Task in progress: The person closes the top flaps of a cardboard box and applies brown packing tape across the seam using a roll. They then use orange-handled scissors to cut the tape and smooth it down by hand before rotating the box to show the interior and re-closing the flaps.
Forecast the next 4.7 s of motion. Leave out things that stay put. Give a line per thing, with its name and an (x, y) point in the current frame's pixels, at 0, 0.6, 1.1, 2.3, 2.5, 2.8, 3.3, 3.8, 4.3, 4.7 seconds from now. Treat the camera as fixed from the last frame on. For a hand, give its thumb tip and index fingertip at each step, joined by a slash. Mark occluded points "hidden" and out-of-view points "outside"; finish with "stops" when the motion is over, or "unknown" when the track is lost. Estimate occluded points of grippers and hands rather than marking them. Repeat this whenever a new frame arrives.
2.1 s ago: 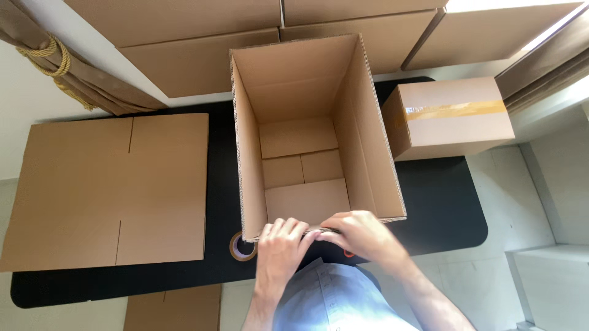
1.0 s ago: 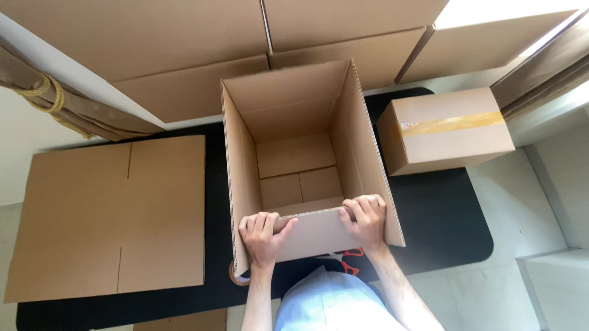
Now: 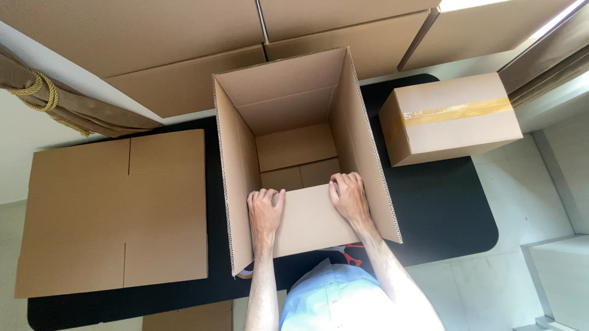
large cardboard box: (300, 158) (303, 160) (303, 167) (302, 169) (304, 167) (304, 168) (299, 166) (294, 165) (286, 168) (296, 167)
left hand: (284, 191)/(278, 197) (271, 167)/(272, 169) (252, 109)/(244, 92) (278, 129)/(263, 113) (287, 150)/(269, 131) (291, 163)/(272, 144) (285, 164)/(269, 144) (280, 165)/(268, 144) (279, 165)/(266, 145) (283, 168)/(270, 146)
right hand: (331, 184)/(331, 183) (333, 177)/(333, 165) (331, 166)/(348, 143) (334, 157)/(361, 136) (335, 158)/(360, 135) (325, 162)/(334, 136) (311, 181)/(306, 167) (333, 194)/(320, 167) (329, 165)/(334, 131) (293, 185)/(294, 160)

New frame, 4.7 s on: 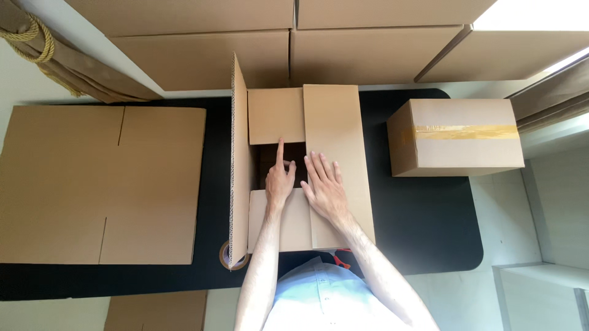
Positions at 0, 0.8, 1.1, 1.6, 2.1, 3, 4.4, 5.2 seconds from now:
roll of brown packing tape: (234, 256) (234, 256) (234, 256) (234, 256) (234, 256) (234, 256) (235, 252) (242, 183)
left hand: (292, 164)/(281, 139) (296, 179)/(301, 168) (233, 194)/(213, 164) (266, 182)/(259, 154) (309, 189)/(306, 163) (304, 182)/(303, 164) (253, 256)/(243, 253) (257, 201)/(248, 200)
right hand: (301, 183)/(305, 158) (309, 183)/(308, 159) (308, 187)/(310, 161) (313, 182)/(310, 162) (323, 176)/(314, 165) (305, 189)/(305, 170) (304, 211)/(303, 188) (304, 220)/(301, 198)

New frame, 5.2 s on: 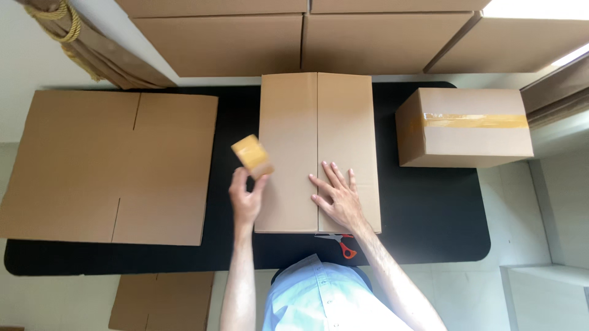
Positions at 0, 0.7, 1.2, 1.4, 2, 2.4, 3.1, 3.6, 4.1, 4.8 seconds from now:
roll of brown packing tape: (252, 156) (318, 149) (318, 148) (317, 148) (315, 151) stops
left hand: (266, 175)/(257, 175) (318, 170)/(318, 164) (319, 172)/(321, 162) (321, 174)/(321, 165) (324, 176)/(322, 168) stops
right hand: (310, 196)/(308, 177) (311, 199)/(336, 163) (316, 158)/(313, 142) (315, 155)/(313, 148) (316, 159)/(316, 155) (316, 159)/(314, 151) (319, 161)/(317, 148) (319, 161)/(313, 151) (321, 162)/(320, 147) (322, 161)/(316, 153)

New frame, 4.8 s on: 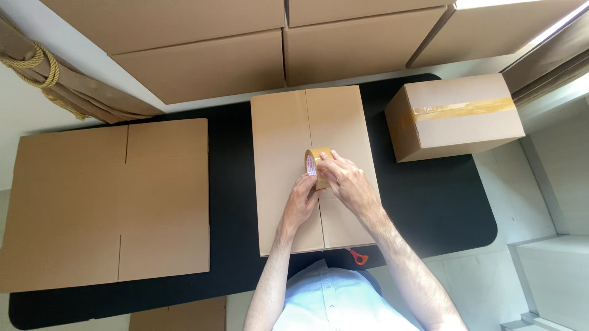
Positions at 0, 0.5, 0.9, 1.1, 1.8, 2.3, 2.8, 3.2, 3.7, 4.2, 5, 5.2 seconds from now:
right hand: (322, 173)/(315, 166) (323, 173)/(320, 163) (323, 172)/(319, 165) (325, 171)/(322, 167) (327, 171)/(321, 164) (330, 169)/(325, 163) (324, 168)/(319, 163) (325, 168)/(324, 165) (324, 172)/(322, 153) (324, 168)/(323, 165) (336, 176)/(323, 170) (334, 178)/(322, 169)

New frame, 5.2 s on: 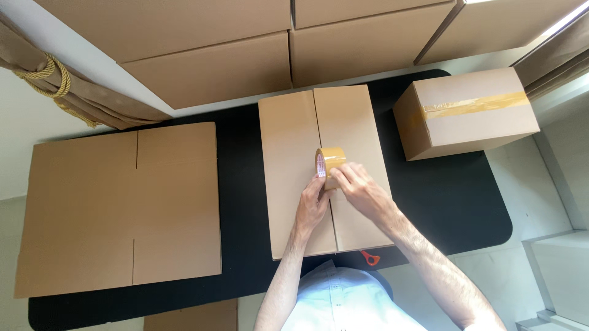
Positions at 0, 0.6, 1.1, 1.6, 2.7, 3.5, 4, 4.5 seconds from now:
roll of brown packing tape: (330, 168) (323, 166) (325, 165) (323, 167) (317, 163) (322, 148) (327, 142) (318, 140)
left hand: (335, 190)/(333, 181) (335, 187)/(332, 175) (335, 187)/(331, 182) (333, 190)/(327, 182) (342, 183)/(329, 171) (332, 166)/(329, 160) (339, 155)/(336, 158) (320, 148)/(322, 156)
right hand: (345, 180)/(332, 171) (337, 179)/(330, 177) (339, 186)/(331, 181) (339, 178)/(330, 174) (340, 172)/(324, 159) (341, 144)/(330, 134) (350, 105)/(336, 95) (347, 129)/(337, 129)

